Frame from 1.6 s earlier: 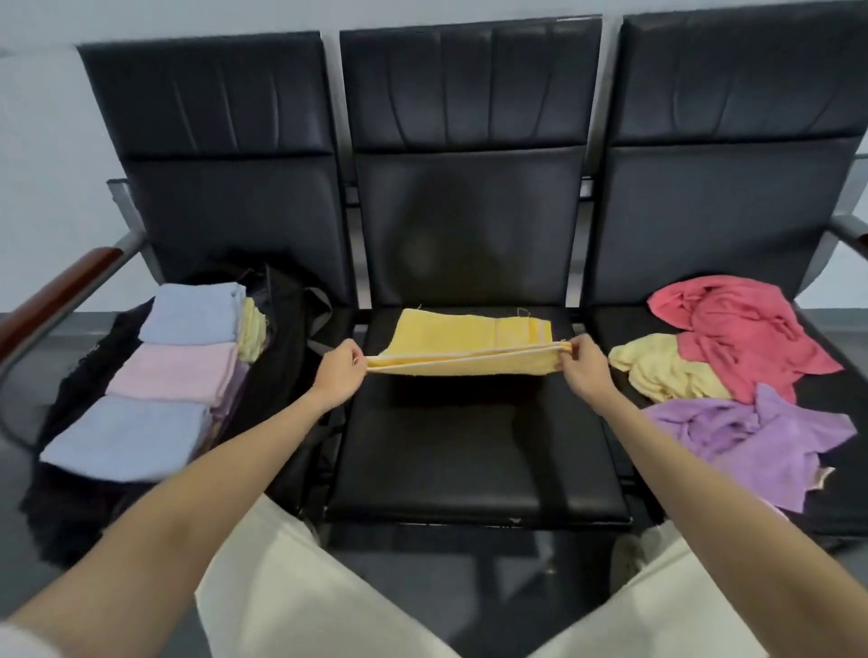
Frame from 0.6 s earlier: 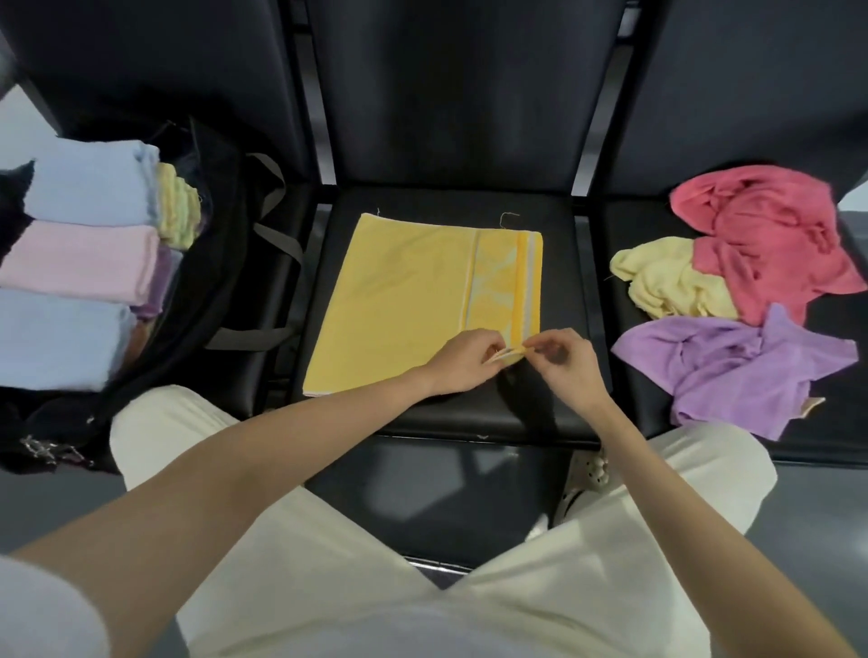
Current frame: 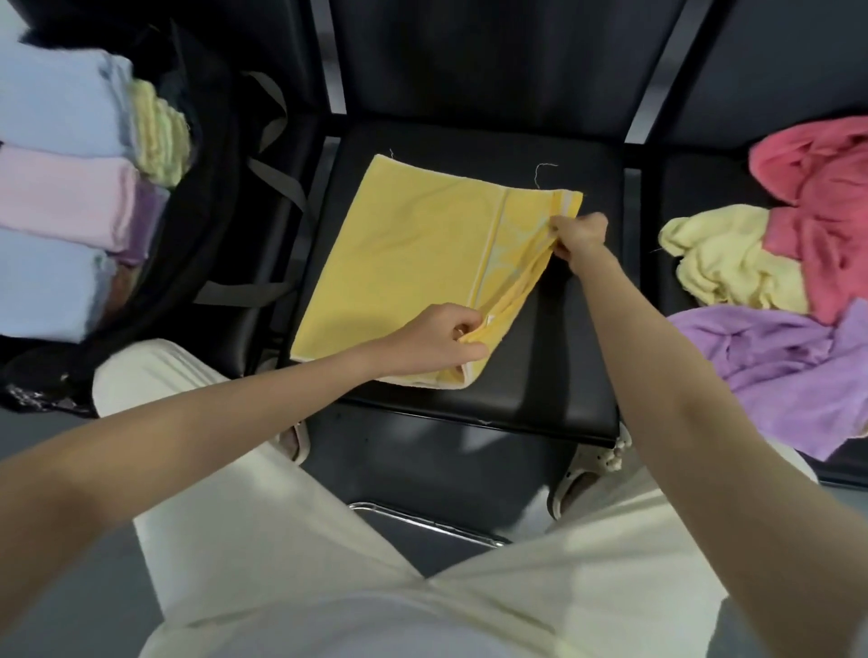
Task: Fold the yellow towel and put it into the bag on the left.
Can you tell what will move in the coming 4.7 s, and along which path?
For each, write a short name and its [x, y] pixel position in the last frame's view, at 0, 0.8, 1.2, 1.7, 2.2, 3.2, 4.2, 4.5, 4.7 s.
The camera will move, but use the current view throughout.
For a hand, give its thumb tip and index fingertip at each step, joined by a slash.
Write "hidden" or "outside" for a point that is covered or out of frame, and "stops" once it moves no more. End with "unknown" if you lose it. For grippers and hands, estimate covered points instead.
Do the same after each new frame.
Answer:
bright yellow towel: [434, 269] [390, 279] [375, 281] [383, 285] [383, 339] [387, 303] [386, 359] [389, 348] [390, 346]
left hand: [476, 349]/[457, 339] [372, 357]/[334, 348] [329, 359]/[314, 363] [339, 346]/[308, 343] [350, 408]/[341, 406] [369, 357]/[382, 322] [340, 326]/[333, 313] [360, 343]/[324, 305] [371, 344]/[335, 334]
right hand: [554, 216]/[567, 220] [437, 153]/[437, 160] [389, 176]/[383, 199] [438, 330]/[460, 324] [446, 410]/[462, 408] [427, 360]/[427, 320] [448, 330]/[456, 324] [446, 331]/[466, 319] [438, 332]/[451, 340]

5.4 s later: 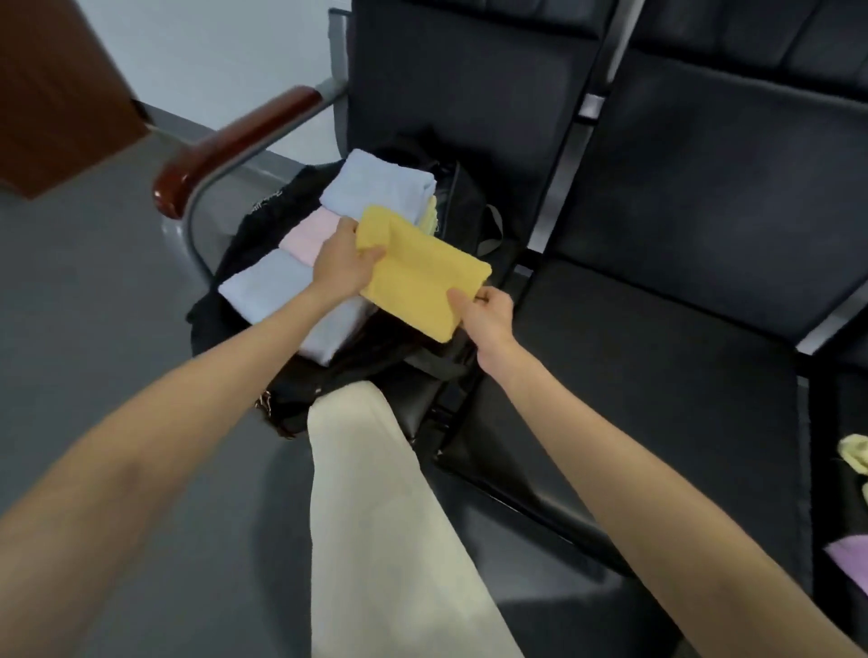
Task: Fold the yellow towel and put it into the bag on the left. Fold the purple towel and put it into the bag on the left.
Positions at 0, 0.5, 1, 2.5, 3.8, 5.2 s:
bright yellow towel: [418, 271] [349, 245] [337, 242] stops
purple towel: [852, 559] [852, 559] [852, 559] outside [656, 465] [640, 444]
left hand: [381, 245]/[361, 238] [322, 230]/[301, 220] [429, 266]/[427, 229] outside [536, 352]/[533, 343] [507, 412]/[470, 401]
right hand: [452, 293]/[459, 295] [374, 262]/[392, 265] [478, 326]/[507, 296] outside [737, 507]/[724, 510] [724, 444]/[722, 447]

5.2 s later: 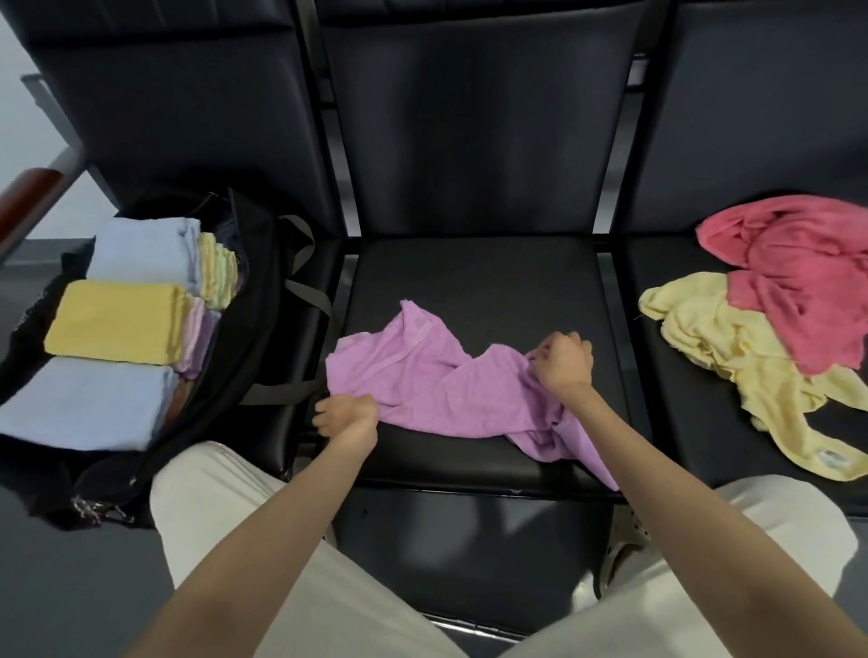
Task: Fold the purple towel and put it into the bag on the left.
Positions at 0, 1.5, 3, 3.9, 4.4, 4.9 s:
purple towel: [454, 389] [447, 406] [467, 418] [489, 401] [503, 406] [500, 366]
left hand: [363, 407]/[328, 412] [387, 347]/[384, 351] [466, 377]/[465, 369] [398, 472]/[385, 459] [364, 430]/[364, 433] [314, 247]/[325, 232]
right hand: [543, 351]/[546, 353] [520, 394]/[517, 392] [503, 357]/[502, 354] [590, 338]/[587, 339] [629, 336]/[623, 336] [753, 241]/[747, 251]

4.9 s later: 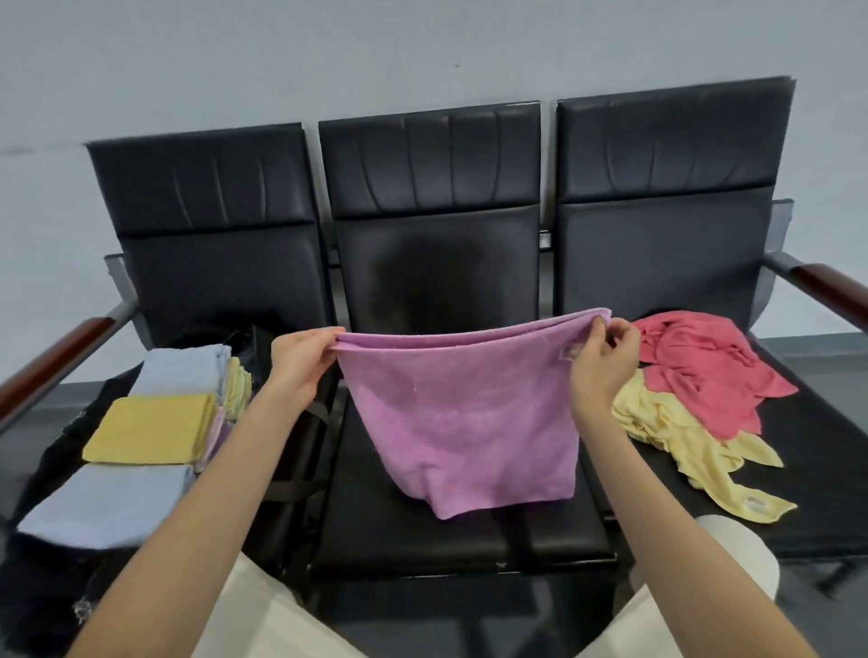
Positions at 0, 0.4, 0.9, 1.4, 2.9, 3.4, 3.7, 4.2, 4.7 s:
purple towel: [468, 414] [448, 381] [452, 310] [448, 406] [439, 439] [437, 439] [419, 439] [406, 456] [410, 454]
left hand: [336, 342]/[345, 332] [330, 300]/[336, 299] [335, 250]/[354, 244] [339, 441]/[350, 445] [489, 490]/[481, 486] [477, 503]/[473, 496] [400, 503]/[396, 496] [358, 523]/[343, 531] [360, 522]/[343, 530]
right hand: [603, 318]/[603, 325] [586, 305]/[584, 309] [566, 256]/[567, 255] [538, 434]/[541, 435] [520, 392]/[529, 396] [504, 350]/[504, 361] [436, 356]/[437, 359] [392, 389]/[391, 398] [444, 507]/[467, 501]

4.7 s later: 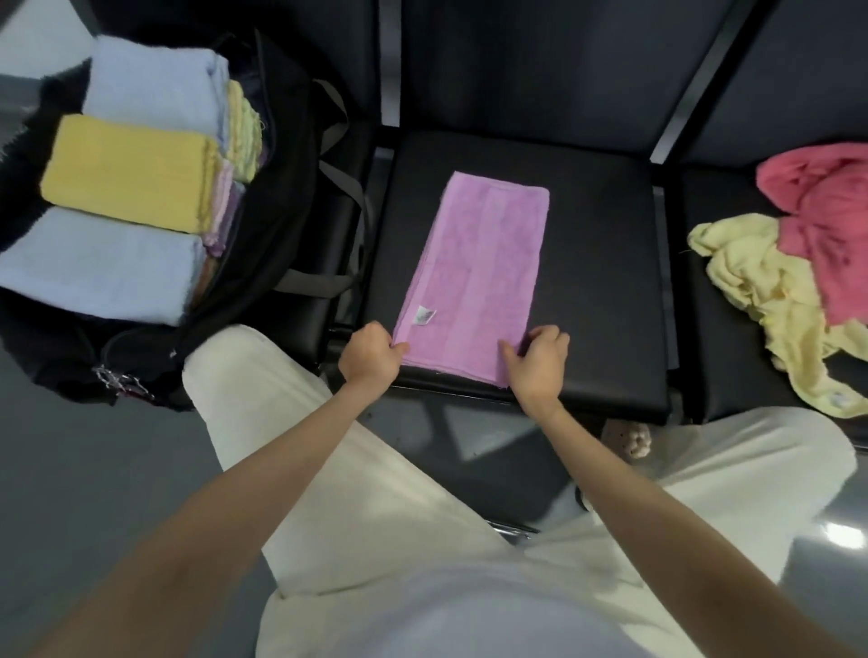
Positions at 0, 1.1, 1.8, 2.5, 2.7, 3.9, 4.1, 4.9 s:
purple towel: [475, 278] [480, 284] [477, 278] [482, 344] [478, 335] [222, 227] [140, 236] [106, 261]
left hand: [408, 341]/[387, 345] [436, 289]/[439, 292] [427, 338]/[436, 321] [437, 327]/[440, 320] [431, 306]/[414, 281] [127, 205]/[117, 200] [22, 224]/[27, 229] [225, 199]/[206, 151]
right hand: [503, 344]/[529, 342] [541, 303]/[540, 304] [539, 351]/[530, 334] [545, 322]/[549, 338] [534, 300]/[536, 302] [259, 238]/[285, 221] [160, 241]/[194, 224] [342, 254]/[350, 203]

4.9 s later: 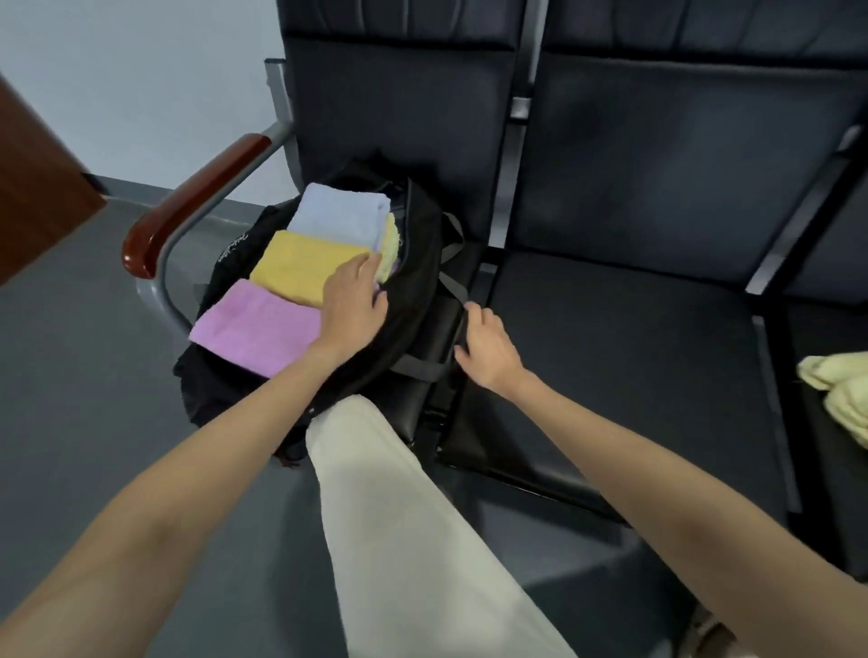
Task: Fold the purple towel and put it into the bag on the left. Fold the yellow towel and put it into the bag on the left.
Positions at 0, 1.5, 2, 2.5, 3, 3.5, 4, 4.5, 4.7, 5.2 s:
pale yellow towel: [841, 391] outside outside outside outside outside [770, 362] [704, 363] [717, 363] [705, 385]
left hand: [380, 293]/[374, 259] outside outside outside outside [730, 286]/[747, 277] [560, 280]/[563, 283] [528, 318]/[541, 314] [559, 316]/[567, 313] [532, 316]/[533, 310]
right hand: [458, 344]/[470, 305] outside outside outside outside outside [754, 371]/[757, 363] [688, 431]/[694, 400] [688, 426]/[687, 379] [715, 409]/[718, 413]

